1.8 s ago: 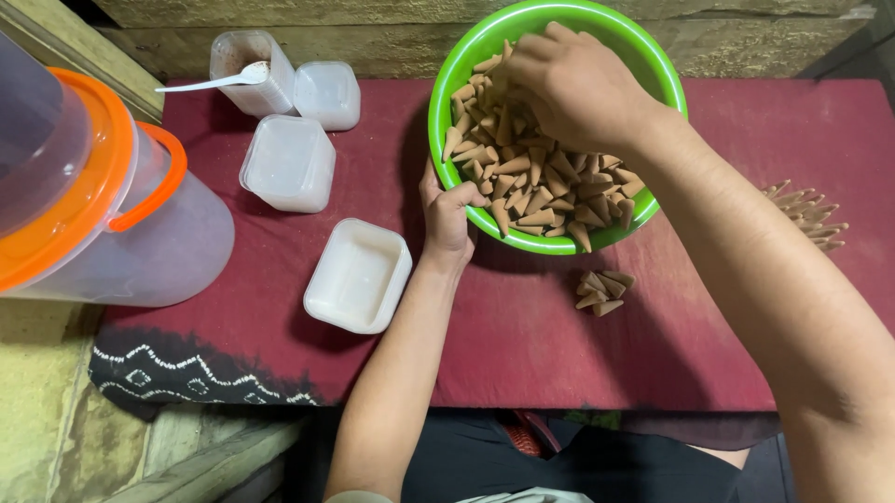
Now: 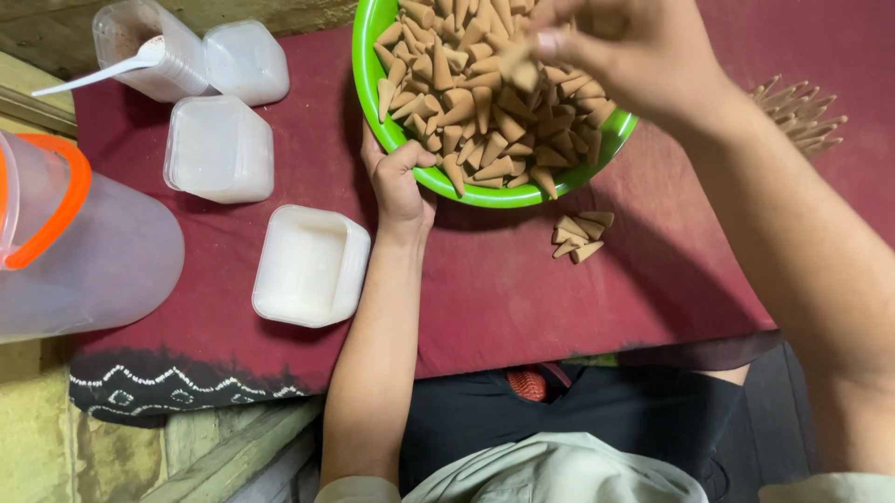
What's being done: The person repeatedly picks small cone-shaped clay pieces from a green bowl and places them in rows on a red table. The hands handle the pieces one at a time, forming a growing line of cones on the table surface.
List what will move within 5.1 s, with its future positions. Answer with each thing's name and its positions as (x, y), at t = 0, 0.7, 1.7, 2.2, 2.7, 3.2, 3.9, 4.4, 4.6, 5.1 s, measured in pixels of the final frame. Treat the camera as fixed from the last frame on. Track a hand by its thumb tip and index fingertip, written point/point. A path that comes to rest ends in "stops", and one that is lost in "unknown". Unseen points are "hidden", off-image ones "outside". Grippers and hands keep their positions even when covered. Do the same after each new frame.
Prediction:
green bowl of clay cones: (496, 70) (495, 59) (494, 57) (506, 60) (503, 64) (519, 68) (491, 80) (484, 79) (482, 88) (492, 77)
left hand: (430, 156)/(389, 75) (429, 156)/(391, 81) (427, 153)/(391, 78) (430, 159)/(398, 72) (429, 153)/(394, 78) (381, 119)/(388, 60) (352, 126)/(368, 113) (386, 123)/(329, 101) (360, 129)/(361, 121) (359, 129)/(324, 92)

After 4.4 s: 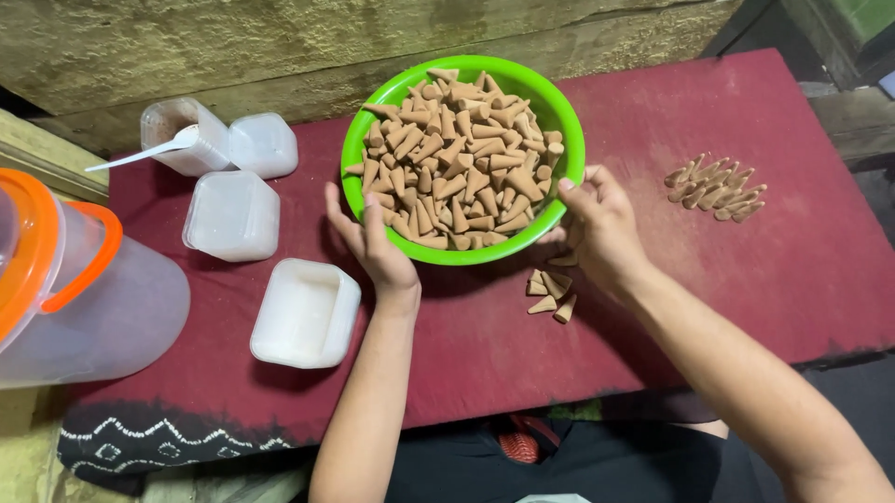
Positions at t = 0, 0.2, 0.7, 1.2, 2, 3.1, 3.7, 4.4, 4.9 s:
left hand: (378, 195)/(331, 178) (356, 200)/(357, 194) (355, 199)/(327, 170) (343, 195)/(334, 165) (394, 202)/(366, 177) (522, 171)/(531, 161) (580, 297)/(582, 288) (533, 195)/(529, 188) (574, 278)/(580, 266)
right hand: (563, 183)/(566, 180) (559, 190)/(556, 186) (558, 194)/(567, 187) (550, 198)/(551, 188) (599, 242)/(597, 234) (598, 260)/(582, 245) (601, 247)/(585, 235) (605, 248)/(588, 236) (601, 256)/(585, 242)

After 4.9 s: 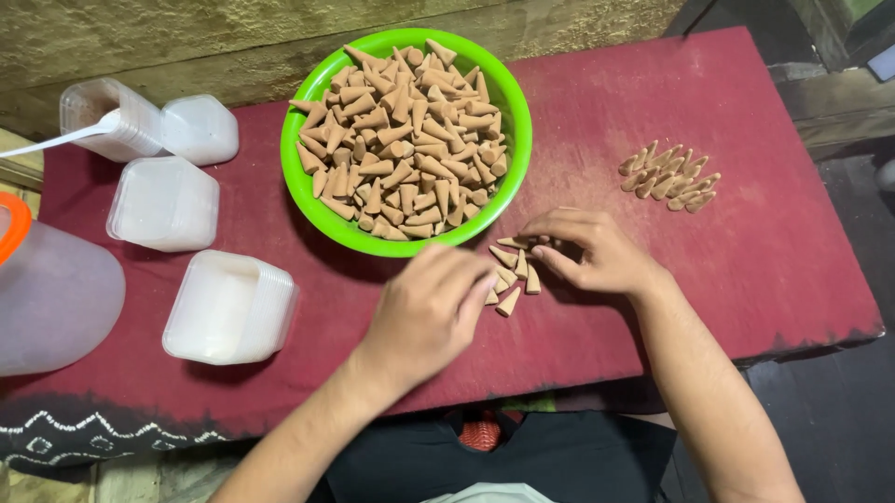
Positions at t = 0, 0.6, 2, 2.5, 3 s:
left hand: (491, 276)/(498, 263) (482, 231)/(485, 218) (473, 194)/(476, 188) (467, 274)/(468, 281) (476, 255)/(472, 247)

